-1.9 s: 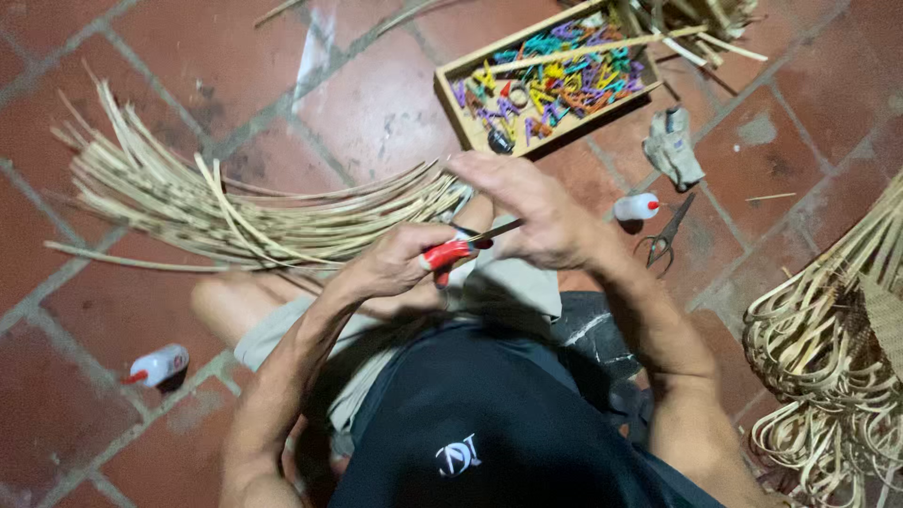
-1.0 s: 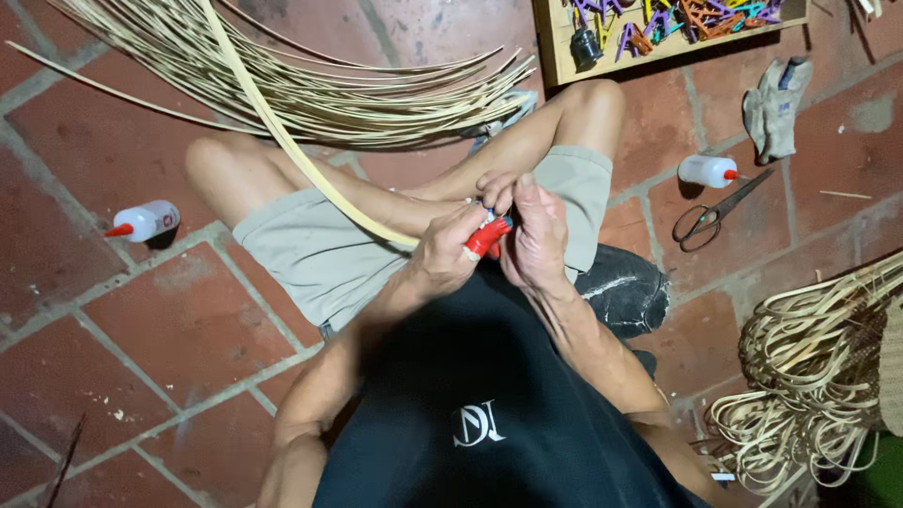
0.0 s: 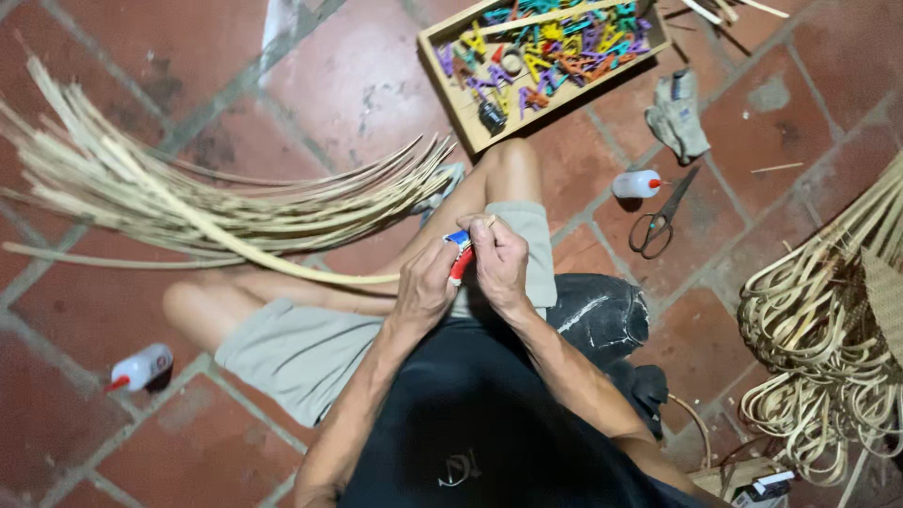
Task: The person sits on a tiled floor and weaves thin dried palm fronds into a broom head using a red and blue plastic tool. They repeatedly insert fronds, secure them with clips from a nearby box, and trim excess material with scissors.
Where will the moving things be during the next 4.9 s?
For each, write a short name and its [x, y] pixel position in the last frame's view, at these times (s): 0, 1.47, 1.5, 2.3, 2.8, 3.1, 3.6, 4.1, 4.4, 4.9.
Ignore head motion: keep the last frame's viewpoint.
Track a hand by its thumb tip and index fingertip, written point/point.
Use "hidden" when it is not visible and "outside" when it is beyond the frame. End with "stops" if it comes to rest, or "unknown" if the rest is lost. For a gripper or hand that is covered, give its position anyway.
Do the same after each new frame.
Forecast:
small bunch of long pale palm strips: [247, 251] [356, 211] [353, 216] [263, 290] [229, 298] [238, 284] [239, 286] [245, 289] [239, 285] [243, 304]
left hand: [457, 256]/[460, 246] [458, 202]/[456, 158] [460, 204]/[461, 161] [443, 299]/[450, 282] [426, 292]/[443, 277] [421, 275]/[431, 266] [436, 278]/[431, 269] [435, 287]/[426, 287] [434, 290]/[429, 290] [450, 265]/[457, 237]
right hand: [479, 223]/[463, 223] [501, 175]/[499, 155] [495, 183]/[493, 164] [483, 285]/[456, 190] [402, 266]/[380, 215] [494, 197]/[446, 194] [453, 230]/[432, 257] [437, 232]/[430, 268] [437, 234]/[438, 269] [488, 150]/[475, 147]

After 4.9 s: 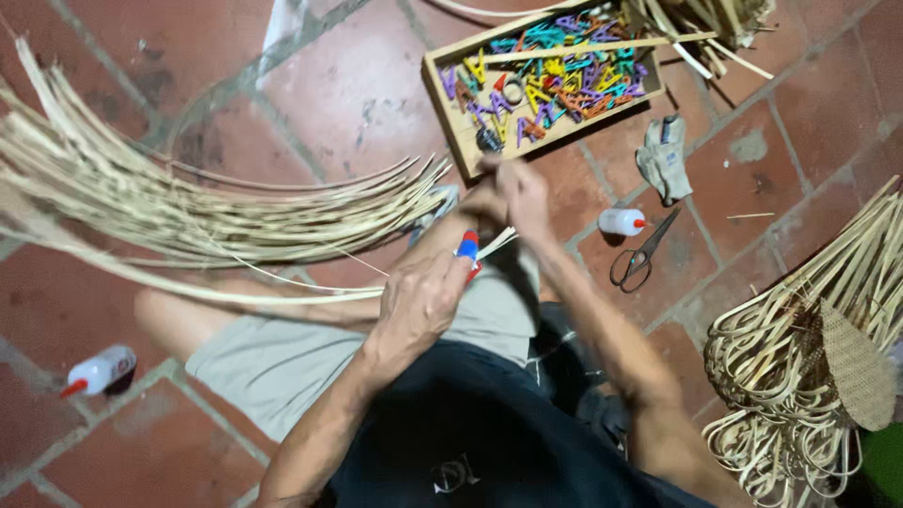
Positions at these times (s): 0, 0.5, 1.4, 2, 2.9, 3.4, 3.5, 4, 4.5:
small bunch of long pale palm strips: [240, 298] [189, 227] [169, 197] [279, 266] [293, 267] [334, 248] [363, 264] [373, 261] [345, 270]
left hand: [455, 274]/[465, 246] [364, 256]/[365, 244] [393, 253]/[374, 218] [430, 282]/[447, 267] [488, 296]/[505, 293] [532, 288]/[549, 279] [536, 286]/[553, 283] [538, 258]/[549, 265] [525, 274]/[532, 278]
right hand: [499, 163]/[485, 158] [599, 38]/[609, 16] [549, 61]/[549, 58] [491, 259]/[498, 253] [607, 246]/[610, 195] [667, 233]/[680, 176] [650, 238]/[652, 164] [611, 245]/[610, 232] [606, 227]/[635, 181]

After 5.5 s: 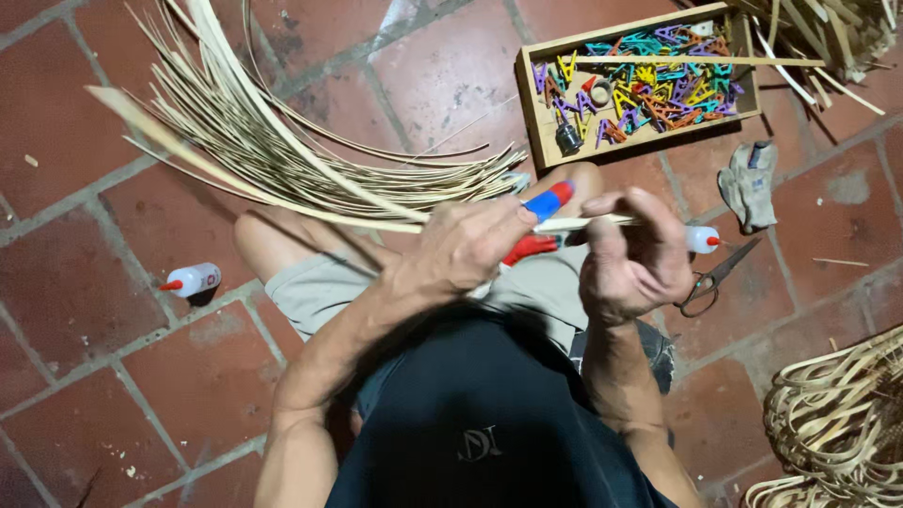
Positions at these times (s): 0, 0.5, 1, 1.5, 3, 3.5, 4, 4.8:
small bunch of long pale palm strips: [360, 198] [331, 200] [317, 211] [313, 221] [338, 207] [334, 203] [326, 227] [334, 235]
left hand: [525, 243]/[538, 208] [464, 225]/[474, 229] [474, 227]/[482, 229] [511, 214]/[519, 227] [506, 248]/[516, 221] [503, 233]/[508, 223] [500, 221]/[512, 202] [501, 224]/[514, 203]
right hand: [605, 214]/[635, 192] [571, 181]/[580, 160] [585, 179]/[593, 158] [552, 187]/[565, 150] [597, 181]/[544, 163] [555, 196]/[511, 200] [545, 181]/[530, 176] [556, 172]/[519, 165]

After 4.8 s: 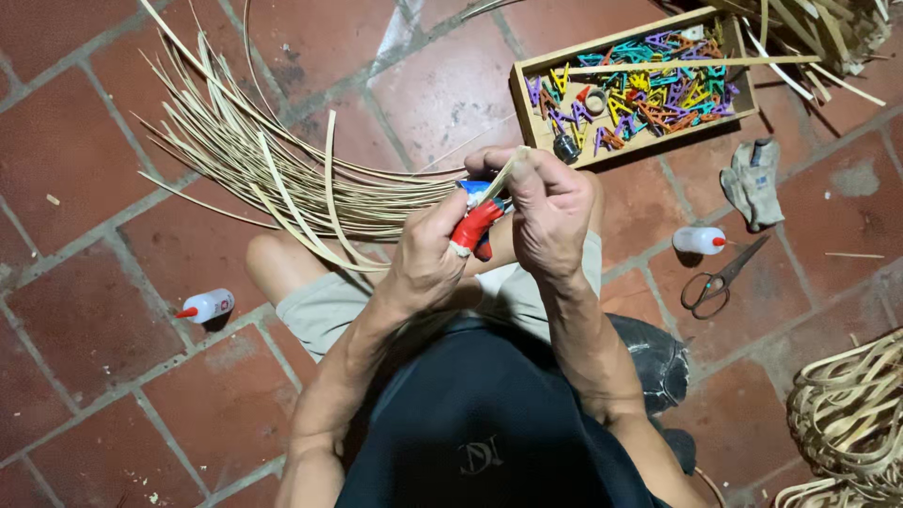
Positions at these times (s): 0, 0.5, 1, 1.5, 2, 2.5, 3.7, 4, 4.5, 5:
small bunch of long pale palm strips: [313, 240] [311, 240] [360, 261] [374, 263] [373, 250] [349, 197] [307, 187] hidden hidden hidden
pair of thin curved palm strips: hidden hidden outside outside outside outside outside outside outside [377, 124]
left hand: [477, 223]/[488, 201] [493, 234]/[490, 218] [509, 264]/[519, 242] [497, 286]/[507, 259] [528, 265]/[531, 256] [439, 291]/[427, 281] [374, 226]/[358, 206] [368, 227]/[356, 215] [374, 232]/[360, 218] [351, 209]/[363, 200]
right hand: [524, 168]/[491, 164] [536, 183]/[500, 194] [544, 209]/[530, 237] [527, 223]/[525, 254] [574, 224]/[556, 222] [541, 241]/[539, 235] [528, 37]/[525, 14] outside outside [329, 218]/[313, 216]

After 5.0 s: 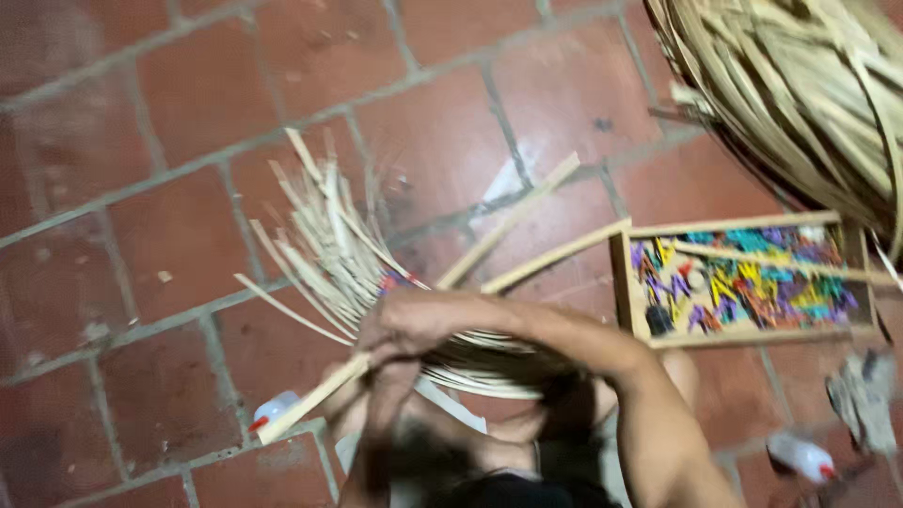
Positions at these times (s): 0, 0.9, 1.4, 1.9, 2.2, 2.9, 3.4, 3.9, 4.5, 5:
white glue bottle with red cap and label: [275, 411] [275, 411] [275, 411] [275, 411] [275, 411] [275, 411] [275, 411] [275, 411] [275, 411] [251, 390]
pair of thin curved palm strips: [444, 303] [300, 352] [435, 477] outside [622, 441] [430, 440] [409, 395] [428, 436] [447, 387] hidden
left hand: [397, 328]/[410, 318] [257, 292]/[223, 282] [560, 467]/[575, 468] [569, 439]/[586, 441] [566, 405]/[585, 404] [574, 435]/[572, 419] [560, 447]/[557, 441] [570, 429]/[568, 419] [398, 419]/[401, 404] [266, 389]/[239, 384]
right hand: [376, 367]/[361, 359] [613, 419]/[588, 393] [614, 485]/[611, 463] [713, 457]/[669, 410] [665, 429]/[619, 388] [608, 380]/[580, 392] [581, 397]/[569, 420] [599, 406]/[591, 393] [555, 363]/[558, 361] [471, 404]/[473, 401]

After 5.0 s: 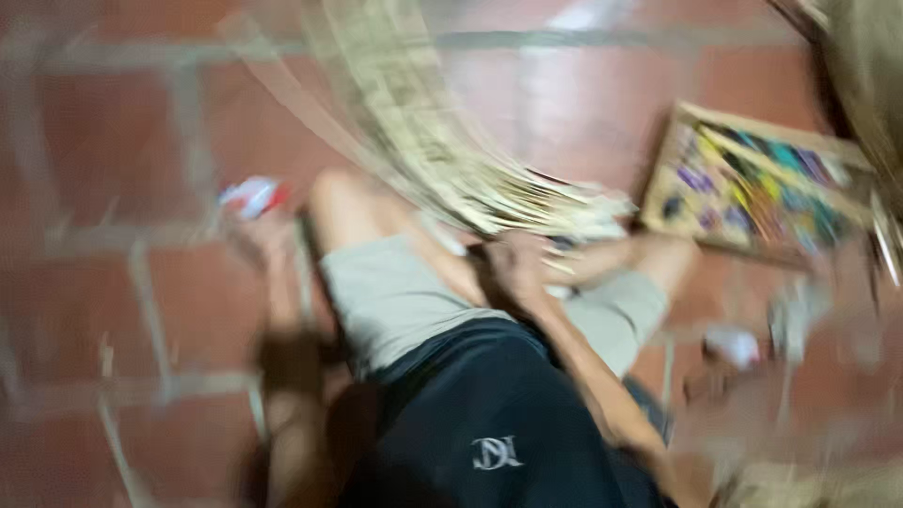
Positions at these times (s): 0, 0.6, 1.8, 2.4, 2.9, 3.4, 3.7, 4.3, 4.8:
white glue bottle with red cap and label: [251, 198] [441, 213] outside outside outside hidden hidden hidden hidden
left hand: [269, 200]/[238, 187] [460, 226]/[432, 197] [865, 460]/[876, 371] [713, 319]/[734, 266] [652, 428]/[685, 336] [649, 418]/[691, 350] [648, 396]/[676, 311] [602, 333]/[647, 298] [644, 423]/[690, 401]
right hand: [491, 247]/[494, 245] [494, 260]/[521, 218] outside [829, 421]/[807, 406] [681, 308]/[659, 320] [673, 308]/[660, 320] [664, 336]/[647, 324] [659, 359]/[690, 334] [658, 366]/[672, 349]

